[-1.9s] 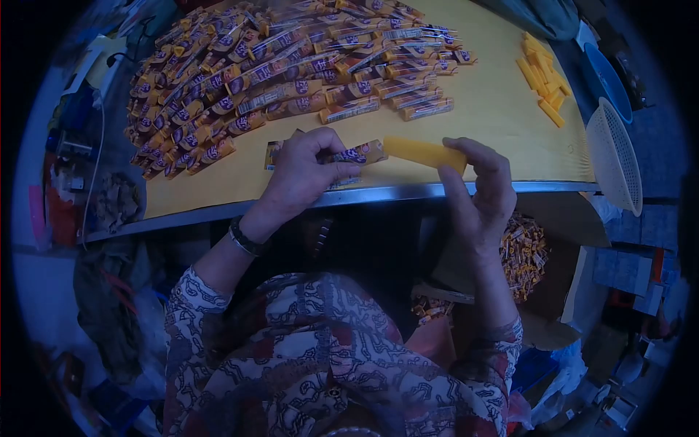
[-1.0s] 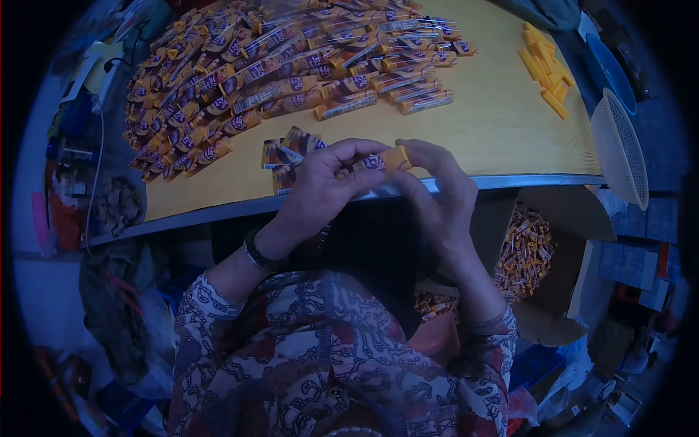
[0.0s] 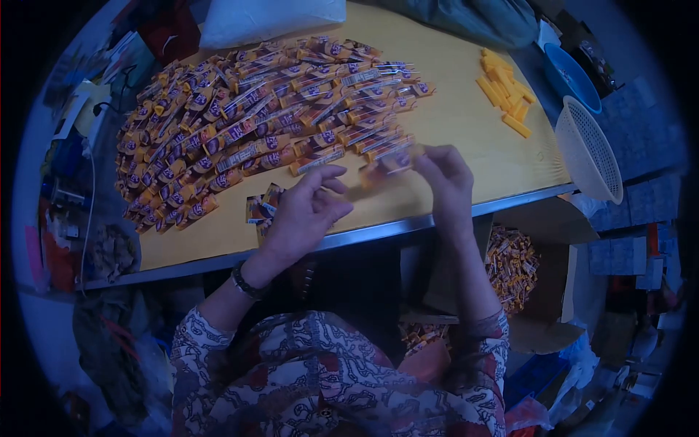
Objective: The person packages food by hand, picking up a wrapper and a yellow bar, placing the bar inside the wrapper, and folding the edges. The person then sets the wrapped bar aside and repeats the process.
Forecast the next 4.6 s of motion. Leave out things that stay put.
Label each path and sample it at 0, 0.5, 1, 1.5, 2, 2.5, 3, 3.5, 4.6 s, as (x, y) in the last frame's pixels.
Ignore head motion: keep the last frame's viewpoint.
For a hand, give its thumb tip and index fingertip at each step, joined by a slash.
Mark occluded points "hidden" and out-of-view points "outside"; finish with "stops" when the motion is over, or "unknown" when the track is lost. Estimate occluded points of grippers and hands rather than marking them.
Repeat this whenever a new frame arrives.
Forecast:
orange and purple wrapper: (391, 164) (413, 121) stops
yellow bar: (517, 126) (517, 126) (512, 124) (449, 174) (416, 183) (413, 185) (383, 210) (372, 207) (368, 196)
orange and purple wrapper: hidden hidden (312, 217) (309, 211) (314, 204) (326, 199) (335, 206) (339, 213) (351, 205)
left hand: (350, 204)/(345, 178) (301, 220)/(299, 197) (305, 225)/(300, 211) (302, 210)/(299, 208) (308, 211)/(299, 215) (328, 214)/(313, 211) (336, 214)/(321, 211) (348, 221)/(350, 203) (364, 205)/(368, 194)
right hand: (419, 157)/(417, 152) (439, 113)/(444, 104) (515, 135)/(521, 131) (461, 174)/(463, 157) (411, 192)/(415, 167) (419, 193)/(438, 176) (387, 226)/(414, 206) (371, 214)/(386, 197) (374, 204)/(377, 190)

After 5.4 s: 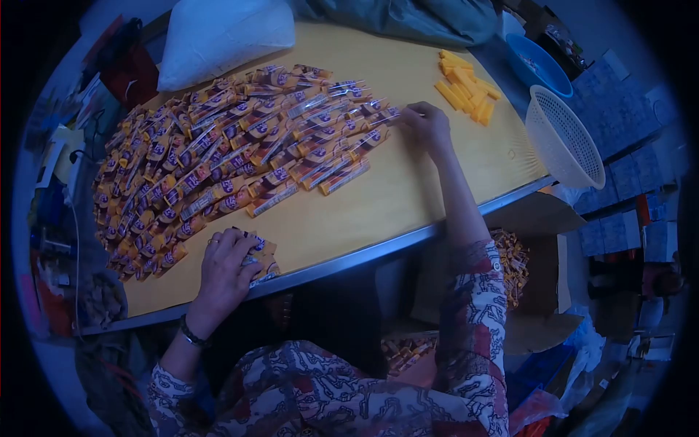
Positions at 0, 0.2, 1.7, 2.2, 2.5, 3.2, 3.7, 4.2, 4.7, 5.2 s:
yellow bar: hidden (446, 91) (367, 218) (333, 238) (335, 234) (298, 237) (293, 249) (306, 254) (291, 255) (295, 253)
orange and purple wrapper: hidden hidden (252, 244) (256, 244) (250, 239) (257, 243) (267, 247) (282, 256) (280, 257) (286, 255)
left hand: (257, 267)/(254, 243) (258, 270)/(253, 244) (240, 247)/(244, 244) (242, 250)/(242, 245) (240, 247)/(237, 241) (253, 254)/(249, 260) (270, 259)/(256, 255) (293, 269)/(291, 249) (292, 261)/(298, 245) (296, 261)/(304, 244)
right hand: (405, 113)/(411, 108) (423, 105)/(431, 94) (369, 220)/(372, 195) (341, 236)/(329, 217) (340, 234)/(336, 216) (322, 242)/(320, 223) (324, 253)/(317, 239) (322, 255)/(322, 234) (303, 261)/(305, 244) (310, 257)/(309, 246)

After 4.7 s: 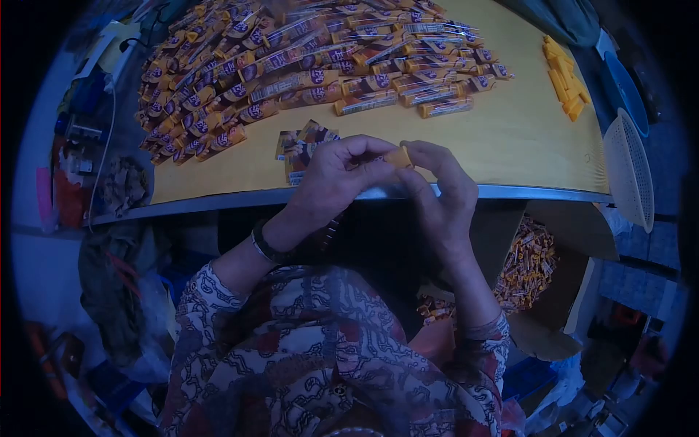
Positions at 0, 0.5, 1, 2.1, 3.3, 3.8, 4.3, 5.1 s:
orange and purple wrapper: (369, 162) (376, 162) (483, 121) (488, 95) stops
yellow bar: hidden hidden hidden (548, 94) (461, 141) (441, 144) (432, 164) (414, 161)
orange and purple wrapper: hidden hidden hidden (337, 149) (377, 163) (376, 156) (376, 163) (393, 161)
left hand: (390, 168)/(397, 154) (394, 168)/(405, 155) (365, 156)/(360, 133) (328, 148)/(329, 146) (369, 166)/(365, 168) (378, 168)/(367, 160) (385, 176)/(382, 158) (399, 169)/(407, 154)
right hand: (401, 172)/(411, 152) (408, 170)/(412, 158) (510, 122)/(505, 116) (556, 110)/(561, 105) (477, 150)/(480, 125) (461, 167)/(475, 139) (456, 182)/(462, 150) (417, 175)/(430, 156)

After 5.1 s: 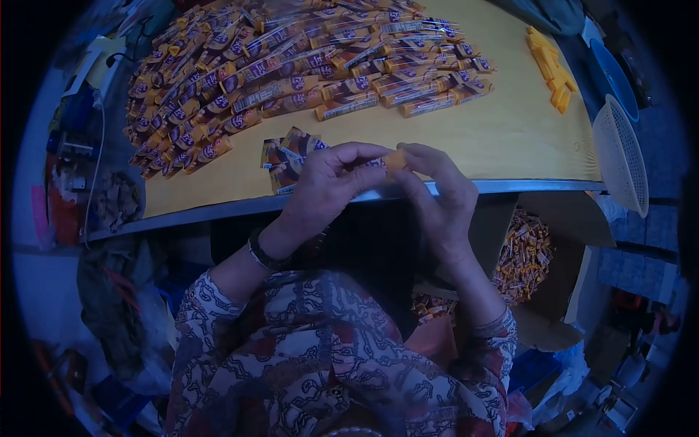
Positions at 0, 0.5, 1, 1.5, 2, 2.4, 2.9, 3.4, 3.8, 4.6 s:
yellow bar: (394, 162) (407, 142) hidden hidden hidden hidden hidden hidden hidden hidden
orange and purple wrapper: (370, 164) (386, 144) (470, 29) (440, 16) (444, 14) (444, 14) hidden hidden hidden hidden
yellow bar: hidden hidden (560, 94) (560, 94) (558, 86) (538, 107) (520, 135) (477, 154) (456, 146) (405, 168)
orange and purple wrapper: hidden hidden hidden (314, 150) (311, 152) (316, 153) (315, 158) (345, 158) stops
yellow bar: hidden hidden (567, 98) (567, 98) (565, 88) (545, 109) (537, 128) (533, 133) stops
left hand: (379, 171)/(388, 155) (393, 155)/(392, 137) (306, 170)/(305, 142) (307, 172)/(302, 160) (302, 161)/(302, 158) (287, 143)/(295, 140) (306, 156)/(313, 158) (345, 165)/(339, 170) (357, 167)/(350, 166) (356, 167)/(349, 158)
right hand: (398, 175)/(410, 156) (411, 156)/(416, 139) (492, 37)/(489, 38) (457, 19)/(468, 23) (557, 100)/(568, 100) (535, 124)/(542, 118) (520, 149)/(525, 140) (476, 153)/(486, 135) (444, 154)/(452, 136) (405, 177)/(422, 156)

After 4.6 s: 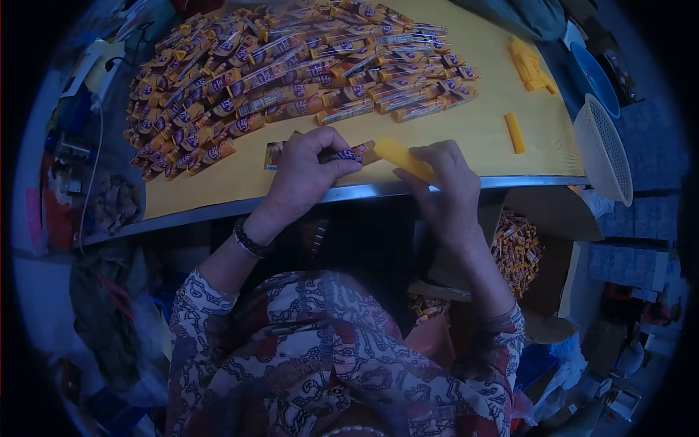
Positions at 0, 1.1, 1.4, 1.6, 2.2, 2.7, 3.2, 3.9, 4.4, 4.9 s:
yellow bar: (405, 160) (393, 166) (394, 164) (403, 166) (391, 163) (393, 153) hidden hidden hidden hidden
orange and purple wrapper: (352, 155) (358, 170) (358, 170) (366, 170) (368, 170) (373, 162) (406, 125) (410, 39) hidden hidden
yellow bar: (514, 132) (514, 132) (514, 132) (514, 132) (514, 132) (514, 132) (514, 132) (514, 132) (514, 130) (492, 136)
left hand: (358, 165)/(351, 157) (370, 177)/(377, 161) (367, 176)/(375, 158) (376, 179)/(383, 161) (380, 171)/(387, 163) (385, 163)/(390, 156) (380, 135)/(379, 121) (309, 171)/(306, 156) (311, 168)/(301, 146) (309, 169)/(300, 161)
right hand: (403, 172)/(418, 151) (394, 182)/(411, 150) (402, 177)/(411, 153) (412, 173)/(419, 152) (395, 180)/(403, 161) (400, 166)/(405, 154) (433, 121)/(433, 113) (436, 30)/(443, 32) (513, 138)/(525, 134) (501, 147)/(506, 137)

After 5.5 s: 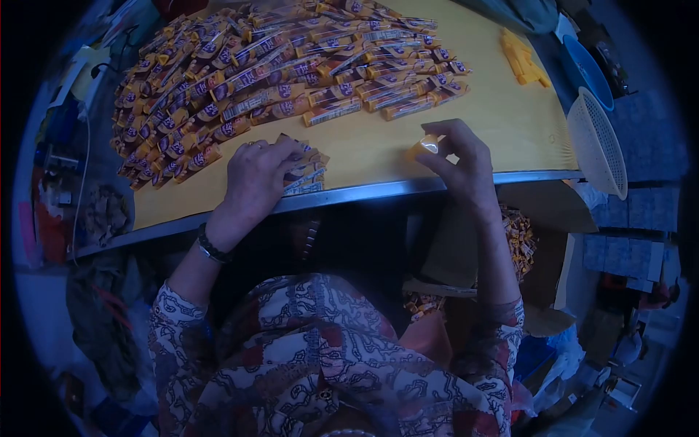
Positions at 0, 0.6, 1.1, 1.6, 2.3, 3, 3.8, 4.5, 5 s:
yellow bar: (424, 149) (427, 146) (416, 153) (416, 158) (393, 171) (378, 171) (373, 167) hidden hidden
orange and purple wrapper: (304, 160) (317, 167) (339, 176) (343, 174) (338, 167) (345, 174) (349, 172) (412, 55) (428, 55)
left hand: (291, 160)/(294, 155) (308, 167)/(309, 164) (333, 179)/(326, 182) (339, 178)/(334, 180) (342, 178)/(326, 167) (356, 177)/(360, 161) (362, 170)/(366, 162) (280, 165)/(269, 140) (295, 174)/(297, 139)
right hand: (422, 155)/(426, 133) (427, 154)/(427, 125) (411, 161)/(414, 126) (407, 162)/(420, 140) (395, 187)/(424, 169) (379, 183)/(397, 156) (378, 180)/(383, 164) (437, 53)/(437, 54) (439, 53)/(449, 47)

